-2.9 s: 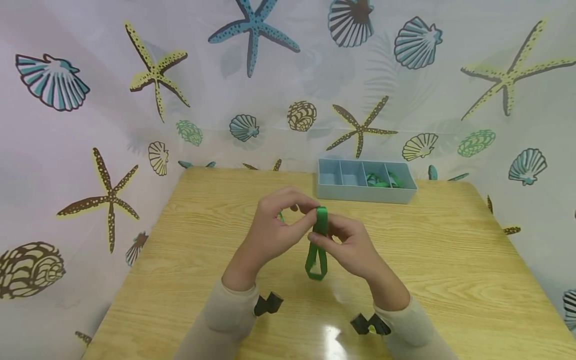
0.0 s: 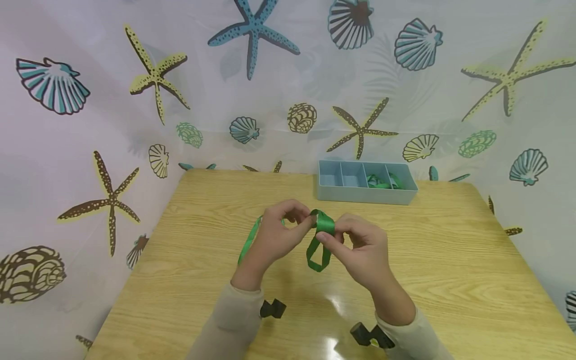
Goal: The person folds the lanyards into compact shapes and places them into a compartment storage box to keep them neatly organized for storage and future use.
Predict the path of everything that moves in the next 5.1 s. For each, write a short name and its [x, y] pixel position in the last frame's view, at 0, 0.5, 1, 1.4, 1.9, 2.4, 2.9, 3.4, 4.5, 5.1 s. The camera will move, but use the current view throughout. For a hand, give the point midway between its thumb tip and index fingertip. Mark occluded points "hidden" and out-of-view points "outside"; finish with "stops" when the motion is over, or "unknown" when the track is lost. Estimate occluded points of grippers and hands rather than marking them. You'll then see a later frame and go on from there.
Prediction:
green lanyard with white clip: [321, 234] [327, 234] [330, 236] [332, 236] [334, 231] [336, 229] [325, 232] [326, 222] [322, 221] [313, 218]
left hand: [314, 217] [317, 214] [322, 222] [320, 226] [325, 230] [324, 210] [329, 233] [329, 236] [321, 220] [314, 212]
right hand: [324, 235] [326, 229] [329, 226] [331, 224] [336, 219] [334, 220] [326, 222] [327, 220] [326, 224] [321, 227]

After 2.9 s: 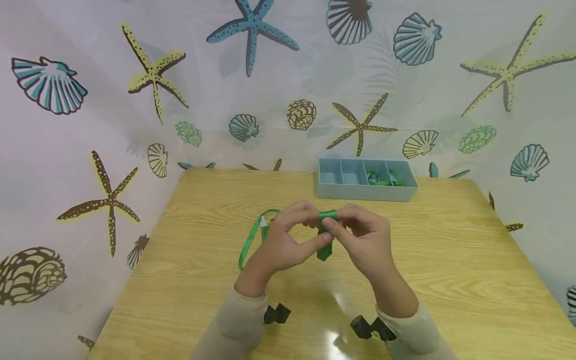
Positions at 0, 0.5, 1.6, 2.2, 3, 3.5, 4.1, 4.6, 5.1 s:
green lanyard with white clip: [326, 230] [327, 220] [323, 219] [314, 216] [312, 215] [315, 217] [318, 219] [319, 218] [329, 214]
left hand: [330, 231] [330, 233] [321, 218] [314, 210] [314, 211] [316, 214] [317, 215] [318, 215] [320, 219]
right hand: [327, 220] [328, 218] [327, 222] [322, 225] [319, 222] [321, 221] [325, 221] [327, 220] [338, 214]

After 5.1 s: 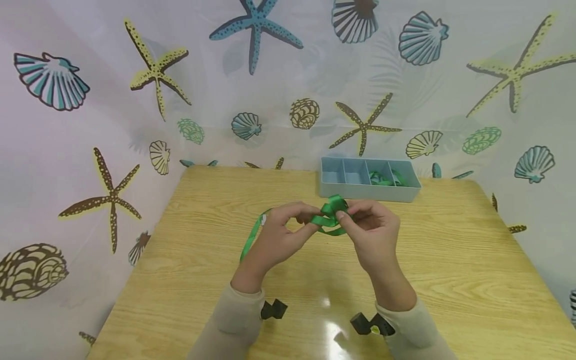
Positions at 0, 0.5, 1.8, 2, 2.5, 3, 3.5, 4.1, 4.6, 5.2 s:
green lanyard with white clip: [331, 214] [336, 213] [351, 205] [353, 204] [358, 206] [362, 206] stops
left hand: [322, 219] [325, 223] [326, 206] [325, 200] [337, 199] [340, 197] [340, 196] [336, 195] [336, 200] [336, 194]
right hand: [341, 215] [343, 213] [355, 204] [357, 204] [363, 205] [366, 206] stops

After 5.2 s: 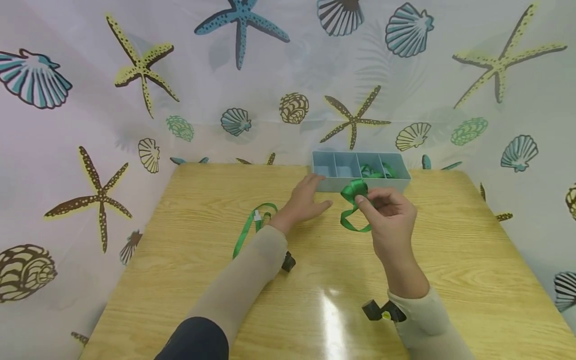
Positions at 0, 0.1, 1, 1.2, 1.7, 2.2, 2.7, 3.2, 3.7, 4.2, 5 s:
green lanyard with white clip: [354, 199] [353, 200] [349, 201] [347, 200] [344, 201] [346, 200] [352, 194] [362, 179] [363, 163] [358, 159] [346, 170]
left hand: [328, 188] [328, 188] [326, 180] stops
right hand: [359, 198] [358, 199] [354, 201] [353, 201] [350, 202] [352, 202] [358, 194] [368, 178] [369, 158] [361, 152] [346, 163]

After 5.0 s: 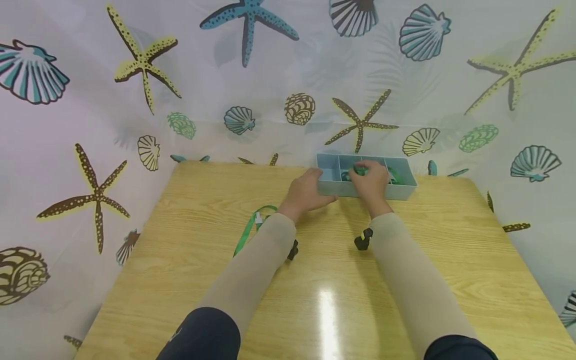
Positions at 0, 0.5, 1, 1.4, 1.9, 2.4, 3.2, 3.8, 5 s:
green lanyard with white clip: [252, 227] [252, 227] [252, 227] [252, 227] [252, 227] [252, 227] [265, 232] [265, 231] [286, 237]
left hand: [329, 183] [329, 183] [331, 180] [318, 181] [287, 192] [270, 206] [263, 216] [261, 216] [299, 209]
right hand: [352, 166] [357, 168] [361, 174] [356, 180] [353, 183] [351, 186] [355, 189] [350, 191] [330, 198]

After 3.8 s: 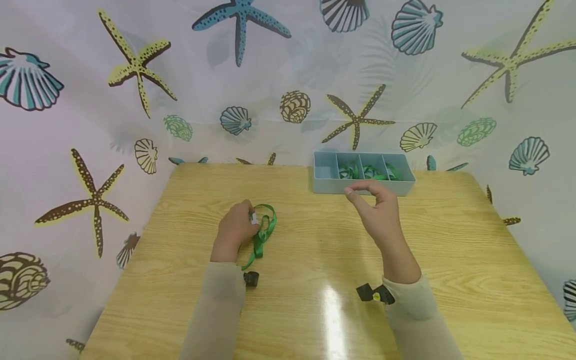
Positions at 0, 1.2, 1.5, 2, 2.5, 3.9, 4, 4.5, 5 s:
green lanyard with white clip: [263, 231] [282, 236] [294, 237] [307, 239] [314, 243] [330, 207] [329, 206] [323, 204] [315, 201]
left hand: [259, 216] [295, 208] [303, 208] [299, 203] [292, 199] [263, 186] [260, 186] [251, 183] [244, 180]
right hand: [346, 189] [325, 196] [314, 198] [309, 213] [317, 211] [336, 210] stops

